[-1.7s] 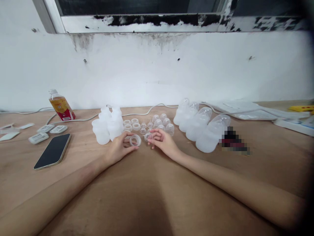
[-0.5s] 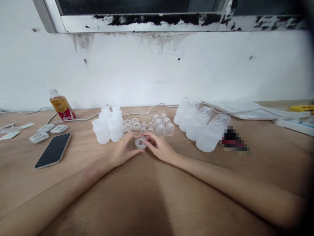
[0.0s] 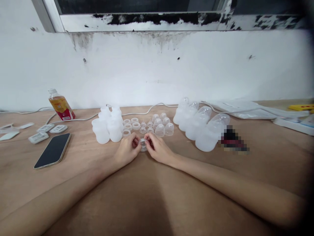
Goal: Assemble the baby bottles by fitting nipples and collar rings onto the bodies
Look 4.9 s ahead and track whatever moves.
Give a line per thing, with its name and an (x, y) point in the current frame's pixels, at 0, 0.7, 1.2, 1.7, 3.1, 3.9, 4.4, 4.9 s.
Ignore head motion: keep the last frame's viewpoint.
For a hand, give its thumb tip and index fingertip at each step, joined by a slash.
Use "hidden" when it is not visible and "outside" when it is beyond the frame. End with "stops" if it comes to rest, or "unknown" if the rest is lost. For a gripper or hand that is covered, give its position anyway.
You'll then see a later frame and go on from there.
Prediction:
translucent collar ring: (143, 145) (143, 144) (143, 144) (143, 143) (142, 144) (145, 138) stops
clear silicone nipple: (143, 142) (143, 141) (143, 141) (143, 141) (142, 141) (144, 135) stops
frosted baby bottle body: (115, 129) (115, 129) (115, 129) (115, 129) (115, 129) (115, 129) (115, 131) (133, 135)
left hand: (141, 143)/(141, 144) (142, 143)/(141, 141) (141, 144)/(140, 142) (140, 145)/(142, 142) (139, 144)/(140, 142) (119, 126)/(118, 115) (116, 126)/(112, 120) (136, 132)/(134, 123)
right hand: (146, 143)/(145, 142) (146, 143)/(144, 141) (146, 145)/(144, 141) (144, 147)/(142, 141) (146, 143)/(139, 140) (146, 137)/(142, 132) (147, 136)/(143, 129) (146, 137)/(143, 132)

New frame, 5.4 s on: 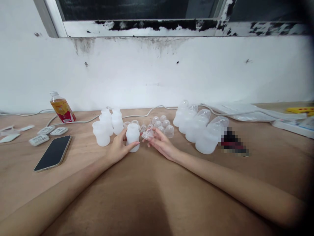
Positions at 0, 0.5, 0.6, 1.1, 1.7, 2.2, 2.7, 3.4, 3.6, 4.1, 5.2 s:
translucent collar ring: (149, 136) (151, 133) (152, 132) (150, 141) (151, 145) (151, 142) (149, 141) (148, 141) stops
clear silicone nipple: (146, 135) (149, 134) (152, 134) (154, 140) (155, 144) (153, 143) (153, 141) stops
frosted baby bottle body: (133, 138) (135, 137) (136, 138) (137, 143) (137, 147) (136, 142) (136, 143) (135, 144) stops
left hand: (139, 142)/(134, 129) (139, 143)/(137, 129) (140, 145)/(139, 130) (140, 150)/(140, 139) (140, 154)/(142, 140) (138, 150)/(138, 135) (138, 149)/(139, 135) (138, 151)/(139, 136) (138, 152)/(140, 137) (139, 152)/(141, 138) (136, 150)/(135, 140)
right hand: (148, 138)/(149, 131) (153, 134)/(154, 129) (153, 134)/(156, 129) (149, 149)/(144, 137) (149, 150)/(145, 142) (149, 147)/(145, 133) (149, 145)/(145, 138) (148, 145)/(146, 139) (148, 142)/(146, 140) (149, 140)/(147, 142) (149, 135)/(153, 142)

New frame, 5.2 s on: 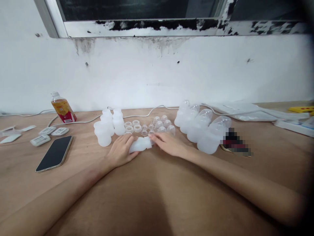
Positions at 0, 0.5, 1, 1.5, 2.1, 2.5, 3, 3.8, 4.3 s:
translucent collar ring: (148, 142) (144, 134) (142, 132) (141, 131) (145, 136) (147, 138) (147, 141) (149, 140) (184, 123)
clear silicone nipple: (152, 141) (148, 132) (146, 129) (145, 128) (149, 134) (151, 137) (152, 140) (154, 138) hidden
frosted baby bottle body: (139, 145) (133, 140) (133, 137) (132, 137) (134, 142) (136, 143) (137, 146) (138, 149) (181, 136)
clear dome cap: (171, 130) (171, 135) (150, 148) (157, 132) (157, 134) (156, 137) (155, 139) (155, 138) (186, 116)
left hand: (138, 150)/(136, 140) (137, 146)/(133, 135) (136, 144)/(133, 134) (136, 142)/(132, 134) (138, 147)/(135, 137) (138, 150)/(136, 138) (141, 152)/(139, 142) (145, 152)/(143, 145) (149, 157)/(147, 146)
right hand: (151, 134)/(155, 142) (173, 134)/(173, 129) (149, 151)/(148, 147) (158, 131)/(157, 127) (155, 135)/(154, 129) (152, 140)/(151, 133) (151, 143)/(151, 135) (147, 146)/(148, 135) (183, 128)/(184, 120)

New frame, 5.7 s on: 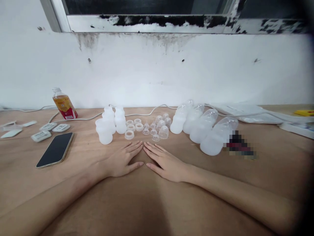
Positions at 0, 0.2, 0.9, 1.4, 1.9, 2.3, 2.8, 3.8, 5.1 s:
translucent collar ring: (130, 134) (130, 134) (130, 134) (130, 134) (131, 135) (137, 141) (140, 140) (143, 139) (147, 139)
clear silicone nipple: (156, 137) (156, 137) (156, 137) (156, 137) (155, 137) (151, 145) (150, 141) (152, 134) (147, 136)
right hand: (148, 167)/(143, 148) (148, 166)/(143, 147) (148, 166)/(143, 148) (149, 162)/(143, 150) (155, 136)/(153, 132) (150, 142)/(148, 144) (150, 146)/(147, 141) (153, 139)/(152, 130) (149, 136)/(147, 134)

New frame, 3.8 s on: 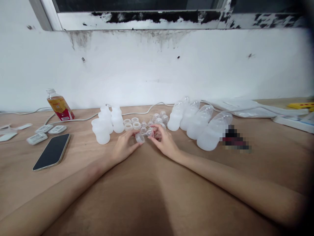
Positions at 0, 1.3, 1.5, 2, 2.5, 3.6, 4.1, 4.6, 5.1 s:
clear silicone nipple: (149, 132) (144, 134) (143, 134) stops
left hand: (141, 143)/(141, 133) (141, 137)/(142, 135) (140, 136)/(141, 135) (140, 133)/(141, 135) (139, 135)/(140, 135) (139, 139)/(139, 133) (139, 139)/(139, 135) (138, 138)/(139, 136) (138, 136)/(139, 135)
right hand: (151, 137)/(149, 128) (146, 134)/(144, 132) (146, 133)/(144, 133) (143, 133)/(141, 134) (144, 135)/(142, 134) (143, 139)/(139, 131) (143, 139)/(137, 131) (144, 138)/(136, 132) (143, 136)/(137, 134)

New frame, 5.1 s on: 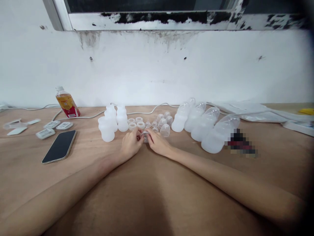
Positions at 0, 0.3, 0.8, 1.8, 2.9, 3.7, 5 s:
translucent collar ring: (145, 137) (146, 138) (148, 134) (152, 126) (153, 135) stops
clear silicone nipple: (145, 134) (145, 134) (147, 132) (152, 123) (157, 135) stops
frosted baby bottle body: (106, 129) (106, 129) (107, 130) (136, 130) (139, 137) stops
left hand: (143, 135)/(143, 134) (144, 138)/(144, 135) (114, 121)/(105, 114) (141, 135)/(138, 124) (141, 145)/(143, 131) stops
right hand: (147, 135)/(142, 133) (147, 135)/(140, 132) (148, 132)/(143, 128) (155, 124)/(153, 123) (153, 142)/(150, 131) (152, 139)/(152, 134) (151, 137)/(150, 136)

